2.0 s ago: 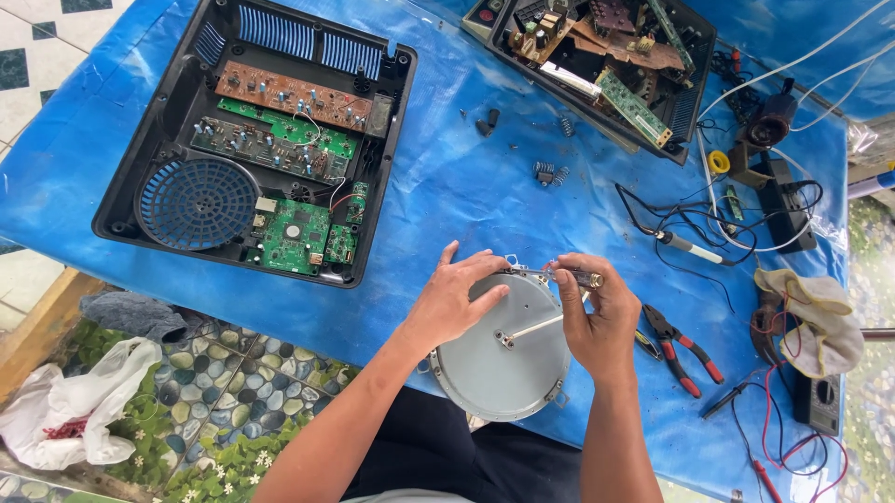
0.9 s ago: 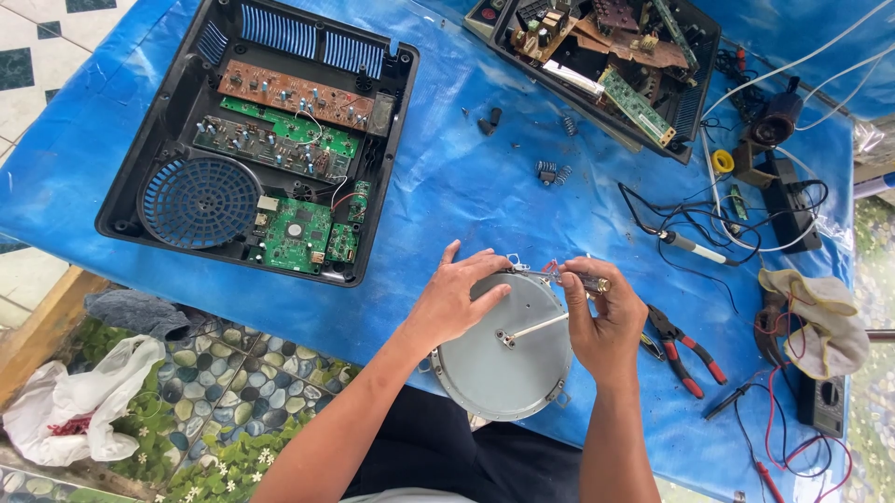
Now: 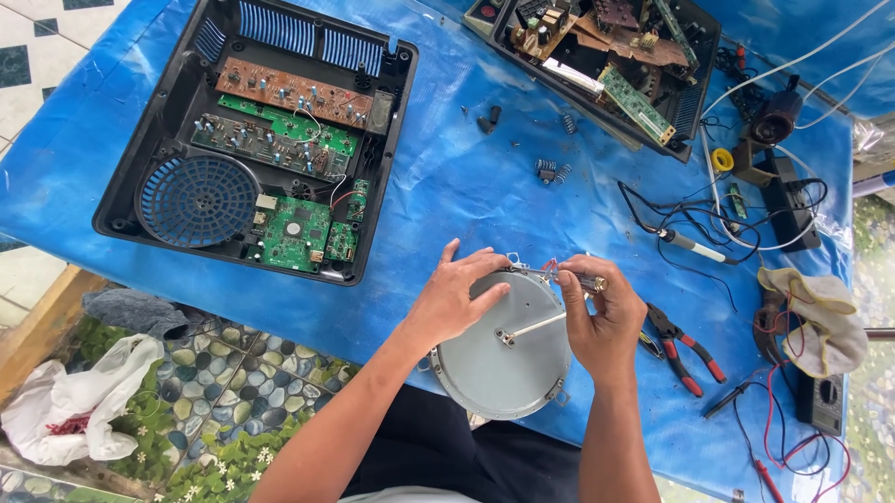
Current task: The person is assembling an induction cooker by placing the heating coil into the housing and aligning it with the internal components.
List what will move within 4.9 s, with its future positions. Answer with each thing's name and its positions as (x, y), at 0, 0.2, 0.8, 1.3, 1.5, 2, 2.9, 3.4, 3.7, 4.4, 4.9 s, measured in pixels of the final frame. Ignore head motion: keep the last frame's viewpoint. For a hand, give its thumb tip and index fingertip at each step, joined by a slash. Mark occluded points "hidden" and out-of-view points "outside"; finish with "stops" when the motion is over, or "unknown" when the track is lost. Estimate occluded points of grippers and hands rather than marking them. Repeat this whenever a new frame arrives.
clear-handled screwdriver: (568, 278) (568, 279) (557, 270) (541, 253) (541, 244) (543, 251) stops
left hand: (506, 289)/(509, 265) (505, 289)/(509, 265) (506, 287)/(509, 264) (503, 288)/(510, 261) (503, 289)/(507, 253) (503, 291)/(502, 247) (504, 290)/(518, 250) (502, 290)/(519, 257) (502, 292)/(518, 254) (507, 292)/(517, 265) (507, 293)/(517, 266)
right hand: (567, 269)/(565, 265) (567, 270)/(566, 268) (542, 260)/(560, 237) (531, 249)/(535, 218) (528, 240)/(538, 189) (528, 247)/(534, 209) (531, 253)/(523, 218) (527, 251)/(533, 235) (532, 253)/(531, 220) (526, 247)/(534, 218) (521, 254)/(521, 232)

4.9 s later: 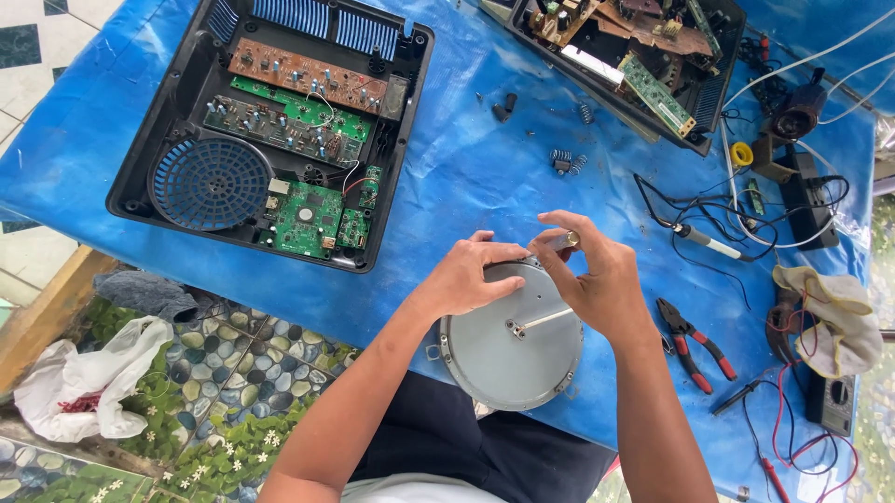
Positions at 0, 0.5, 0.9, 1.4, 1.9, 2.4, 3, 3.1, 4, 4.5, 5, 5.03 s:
clear-handled screwdriver: (554, 245) (558, 247) (575, 240) (577, 264) (575, 262) (574, 260) (571, 257) (570, 255) (570, 167) (578, 251) (573, 255) (573, 255)
right hand: (534, 243)/(535, 220) (542, 245)/(549, 219) (553, 235)/(571, 234) (560, 266)/(558, 263) (551, 267)/(552, 265) (546, 264)/(549, 264) (544, 263)/(548, 263) (545, 262)/(549, 263) (553, 167)/(562, 171) (555, 257)/(557, 265) (545, 263)/(557, 277) (545, 264)/(558, 278)

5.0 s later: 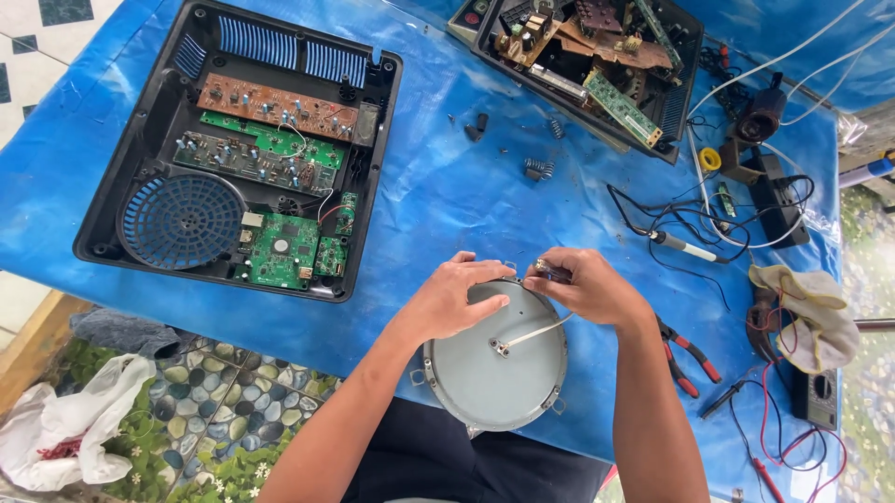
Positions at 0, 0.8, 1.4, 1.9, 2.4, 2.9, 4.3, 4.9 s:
clear-handled screwdriver: (554, 272) (548, 262) (546, 262) (532, 281) (542, 275) (589, 263) (573, 270) (573, 269)
right hand: (528, 283)/(541, 296) (525, 284)/(538, 287) (526, 283)/(529, 284) (526, 288)/(528, 284) (518, 282)/(533, 289) (580, 267)/(569, 252) (566, 273)/(562, 255) (566, 271)/(568, 254)

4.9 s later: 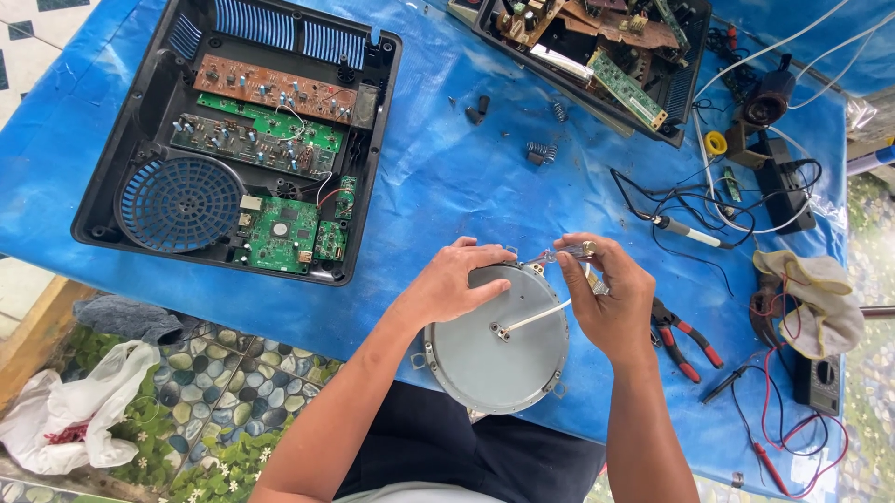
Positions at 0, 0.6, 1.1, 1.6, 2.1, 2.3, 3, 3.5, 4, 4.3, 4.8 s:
clear-handled screwdriver: (573, 251) (549, 244) (553, 244) (551, 248) (553, 244) (554, 246) (549, 245) (551, 243) (545, 247) stops
left hand: (506, 285)/(514, 259) (508, 283)/(515, 255) (508, 283)/(515, 255) (508, 282)/(515, 254) (507, 282)/(514, 254) (507, 282)/(513, 254) (506, 280)/(511, 253) (497, 285)/(500, 234) (496, 288)/(496, 243) (498, 285)/(499, 253) (499, 287)/(499, 255)
right hand: (566, 253)/(568, 236) (547, 246)/(542, 203) (550, 242)/(552, 195) (541, 243)/(545, 204) (544, 240)/(547, 196) (547, 241)/(555, 198) (539, 239)/(545, 196) (548, 237)/(556, 191) (538, 241)/(553, 199) stops

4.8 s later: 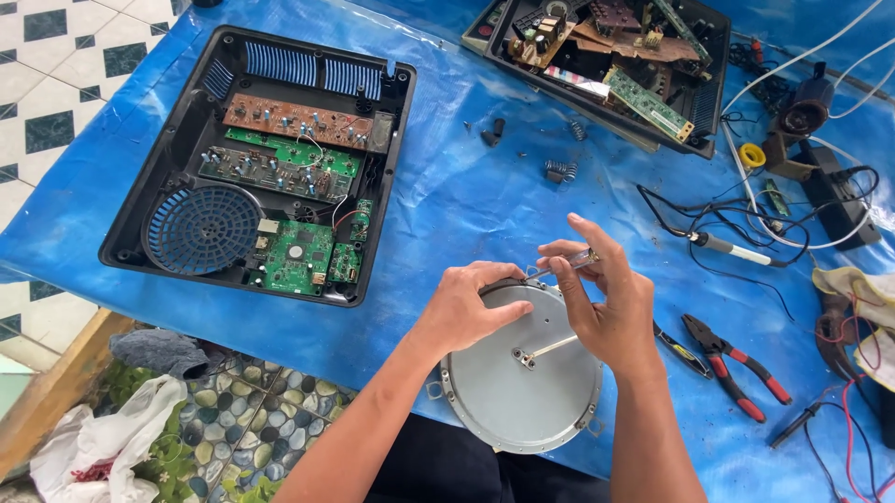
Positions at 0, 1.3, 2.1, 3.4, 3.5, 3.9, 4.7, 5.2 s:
clear-handled screwdriver: (566, 264) (572, 264) (550, 258) (551, 248) (550, 250) (558, 247) (556, 252) (668, 254)
right hand: (558, 260)/(574, 213) (565, 259)/(581, 210) (544, 253)/(546, 214) (546, 247)/(551, 194) (542, 249)/(550, 208) (550, 249)/(561, 195) (545, 244)/(558, 215) (647, 271)/(704, 231)

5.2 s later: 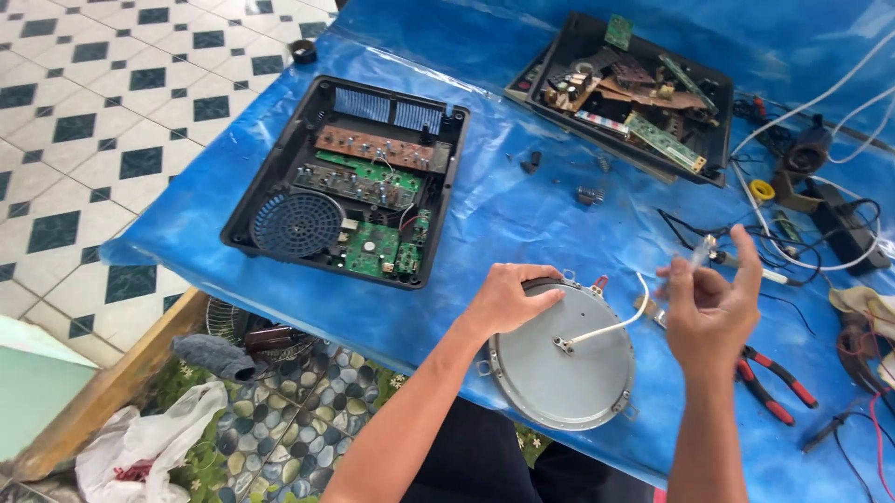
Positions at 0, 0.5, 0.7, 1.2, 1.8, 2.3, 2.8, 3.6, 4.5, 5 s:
clear-handled screwdriver: (692, 261) (655, 327) (665, 355) stops
black cooker housing with circuit boards: (352, 182) (352, 182) (352, 182) (352, 182) (352, 182) (352, 182) (352, 182) (380, 218) (381, 246) (390, 261)
left hand: (555, 297)/(558, 277) (530, 305)/(529, 277) (515, 325)/(513, 293) (511, 326)/(513, 299) (513, 327)/(516, 301) (508, 328)/(514, 304) (434, 281)/(404, 261) (475, 319)/(468, 290) (304, 242)/(293, 247) (299, 269)/(290, 256)
right hand: (674, 267)/(722, 233) (665, 348)/(683, 319) (646, 380)/(666, 357) (604, 376)/(625, 367) (612, 384)/(639, 368) (614, 384)/(642, 365) (610, 377)/(635, 367) (607, 371)/(633, 363) (652, 267)/(663, 243) (596, 222)/(590, 193)

